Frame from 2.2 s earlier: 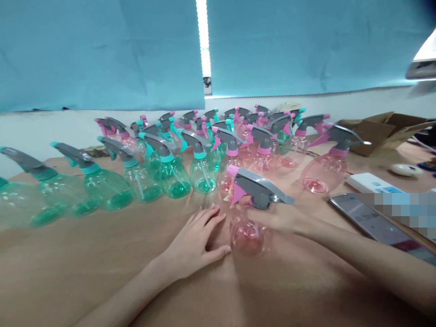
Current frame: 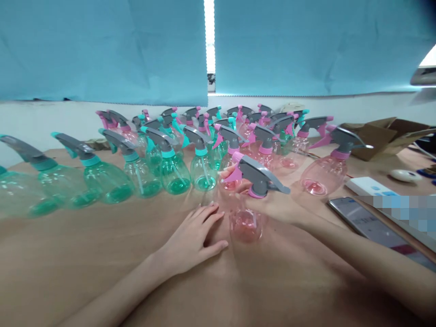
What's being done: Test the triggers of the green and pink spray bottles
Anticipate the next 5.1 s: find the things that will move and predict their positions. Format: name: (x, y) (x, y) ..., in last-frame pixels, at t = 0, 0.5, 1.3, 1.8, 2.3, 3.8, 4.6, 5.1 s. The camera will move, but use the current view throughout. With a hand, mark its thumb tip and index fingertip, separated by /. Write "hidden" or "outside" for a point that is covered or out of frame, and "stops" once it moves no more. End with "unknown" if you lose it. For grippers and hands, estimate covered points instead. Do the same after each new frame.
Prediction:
pink spray bottle: (251, 203) (253, 208) (251, 207) (250, 212) (253, 215) (251, 214) (252, 212) (252, 210)
right hand: (244, 199)/(242, 195) (243, 202)/(240, 200) (235, 202)/(236, 199) (235, 206)/(236, 203) (242, 211)/(244, 216) (230, 208)/(238, 205) unknown

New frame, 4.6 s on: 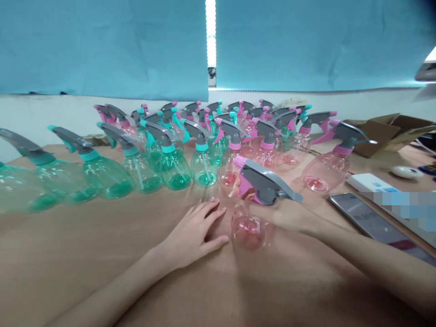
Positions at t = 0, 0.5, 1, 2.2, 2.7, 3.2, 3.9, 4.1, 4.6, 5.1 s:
pink spray bottle: (253, 207) (254, 205) (254, 206) (305, 187) (296, 160) (294, 156) (299, 153) stops
pink spray bottle: (331, 162) (331, 162) (331, 162) (331, 162) (331, 162) (331, 162) (332, 158) (332, 158) (303, 190) (256, 210)
left hand: (228, 239)/(227, 210) (228, 240)/(227, 211) (228, 240)/(227, 211) (254, 242)/(250, 214) (286, 236)/(280, 209) (297, 230)/(289, 204) (309, 220)/(304, 199) (309, 219)/(304, 199) (307, 221)/(292, 182) (259, 241)/(254, 200)

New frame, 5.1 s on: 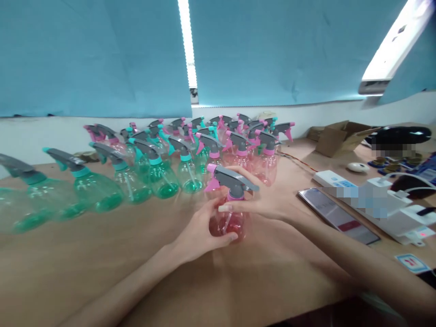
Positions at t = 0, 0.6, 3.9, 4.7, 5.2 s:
pink spray bottle: (232, 209) (226, 206) (230, 200) stops
left hand: (236, 235)/(231, 201) (217, 246)/(214, 207) (216, 240)/(215, 212) stops
right hand: (223, 210)/(217, 177) (217, 200)/(206, 195) (219, 193)/(219, 196) (220, 192)/(218, 193) (219, 192)/(222, 194)

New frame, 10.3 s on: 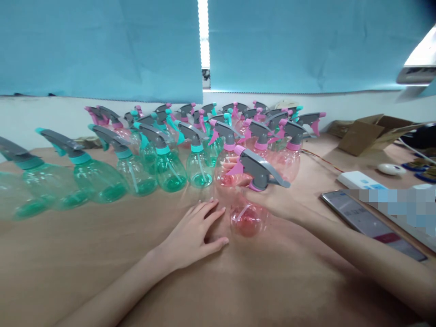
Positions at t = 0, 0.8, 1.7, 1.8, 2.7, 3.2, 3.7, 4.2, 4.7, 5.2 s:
pink spray bottle: (253, 199) (252, 198) (252, 197) (252, 197) (247, 196) (245, 199) (296, 210) (326, 157) (307, 154) (300, 162)
left hand: (227, 242)/(225, 211) (227, 242)/(226, 211) (228, 242)/(225, 210) (228, 242)/(225, 210) (227, 242)/(225, 212) (228, 241)/(225, 210) (242, 244)/(239, 213) (299, 234)/(291, 204) (313, 220)/(306, 196) (316, 220)/(308, 195)
right hand: (238, 188)/(240, 190) (239, 188)/(242, 191) (242, 189)/(236, 184) (243, 188)/(236, 182) (223, 194)/(230, 186) (228, 210)/(232, 193) (304, 222)/(307, 214) (332, 152)/(336, 148) (313, 153)/(313, 147) (326, 157)/(332, 140)

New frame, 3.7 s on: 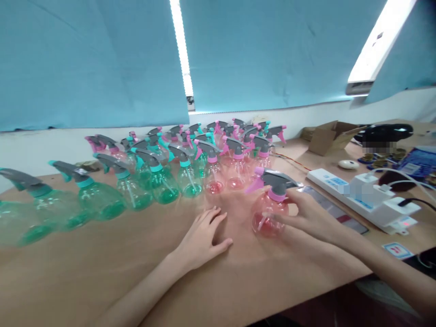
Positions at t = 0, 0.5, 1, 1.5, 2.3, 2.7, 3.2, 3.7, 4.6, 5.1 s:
pink spray bottle: (272, 207) (294, 160) (281, 159) (277, 166) stops
green spray bottle: (10, 221) (10, 221) (10, 221) (10, 221) (10, 221) (10, 221) outside outside (204, 226) (235, 210)
left hand: (230, 242)/(226, 216) (275, 227)/(269, 203) (287, 214)/(281, 195) (290, 214)/(283, 194) (153, 254)/(155, 233) (27, 256)/(15, 251) unknown
right hand: (269, 213)/(273, 208) (292, 157)/(296, 154) (281, 159)/(282, 154) (289, 161)/(294, 147) (156, 238)/(151, 233) (78, 269)/(69, 264) (42, 270)/(29, 257) (55, 276)/(49, 260) (198, 214)/(191, 196) (226, 199)/(215, 188)

